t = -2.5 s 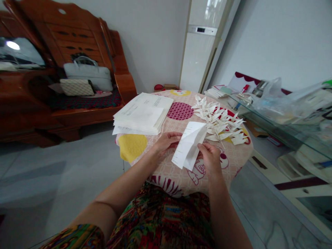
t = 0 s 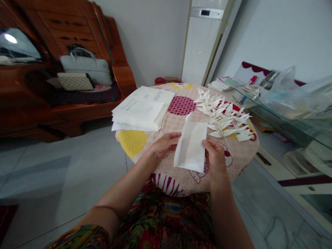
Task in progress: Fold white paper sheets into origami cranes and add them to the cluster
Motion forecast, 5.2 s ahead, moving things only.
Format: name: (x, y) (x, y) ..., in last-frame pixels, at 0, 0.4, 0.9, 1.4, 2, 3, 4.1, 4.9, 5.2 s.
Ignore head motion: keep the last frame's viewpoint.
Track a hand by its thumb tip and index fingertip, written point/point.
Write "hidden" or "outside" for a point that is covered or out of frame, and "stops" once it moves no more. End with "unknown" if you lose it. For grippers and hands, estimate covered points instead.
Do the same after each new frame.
left hand: (186, 142)/(187, 138) (185, 142)/(184, 135) (181, 140)/(182, 131) (178, 157)/(190, 146) (179, 156)/(186, 148) (179, 133)/(184, 127) (182, 129)/(184, 129) (187, 128)/(185, 129) (188, 131)/(186, 130)
right hand: (202, 141)/(201, 146) (203, 140)/(197, 146) (195, 142)/(196, 145) (195, 142)/(197, 146) (201, 148)/(192, 147) (202, 148)/(194, 148) (202, 147)/(194, 146) (200, 142)/(199, 137) (200, 142)/(199, 137)

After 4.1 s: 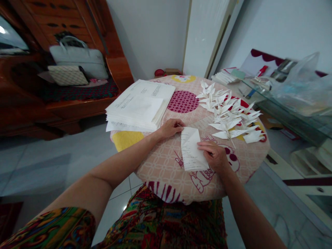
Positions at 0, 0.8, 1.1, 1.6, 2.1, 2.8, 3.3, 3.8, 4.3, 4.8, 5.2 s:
creased white paper square: (193, 149) (196, 150) (196, 150) (196, 150) (195, 150) (195, 149) (201, 150) (202, 150) (197, 129) (191, 144) (192, 144)
left hand: (184, 129)/(185, 129) (189, 129)/(187, 129) (190, 132)/(188, 130) (190, 132)/(187, 130) (189, 133)/(186, 130) (190, 132)/(186, 129) (187, 134)/(186, 129) (185, 136)/(184, 132) (184, 112)/(179, 109) (175, 160)/(180, 162) (172, 156)/(185, 153)
right hand: (205, 150)/(197, 149) (204, 145)/(202, 138) (204, 144)/(202, 138) (203, 144)/(202, 138) (204, 145)/(202, 139) (203, 145)/(202, 138) (209, 144)/(209, 137) (214, 141)/(214, 131) (219, 136)/(219, 133) (210, 154)/(200, 148) (209, 157)/(197, 152)

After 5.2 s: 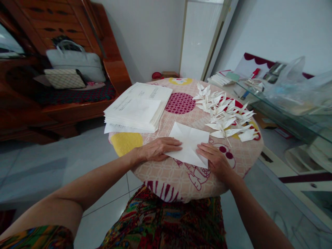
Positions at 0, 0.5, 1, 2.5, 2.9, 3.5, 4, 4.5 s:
creased white paper square: (189, 144) (189, 139) stops
left hand: (170, 156)/(183, 152) (175, 141)/(175, 144) (173, 133)/(168, 136) (172, 134)/(168, 137) (172, 134)/(167, 137) (176, 139)/(189, 136) (177, 144)/(189, 145) (173, 143)/(187, 146)
right hand: (206, 156)/(195, 152) (205, 149)/(202, 150) (203, 140)/(203, 132) (203, 142)/(200, 142) (203, 142)/(201, 142) (203, 141)/(200, 142) (196, 147)/(192, 149) (190, 152)/(190, 151)

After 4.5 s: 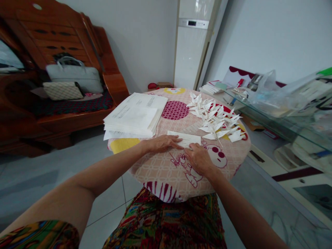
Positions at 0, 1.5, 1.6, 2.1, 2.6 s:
creased white paper square: (185, 140) (182, 140) (182, 140) (182, 140) (182, 128)
left hand: (170, 147)/(183, 149) (156, 146)/(163, 148) (155, 140)/(160, 144) (168, 126)/(170, 121) (175, 119)/(176, 116)
right hand: (186, 153)/(186, 153) (191, 152)/(189, 154) (191, 149)/(188, 146) (186, 135)/(185, 130) (192, 125)/(193, 121)

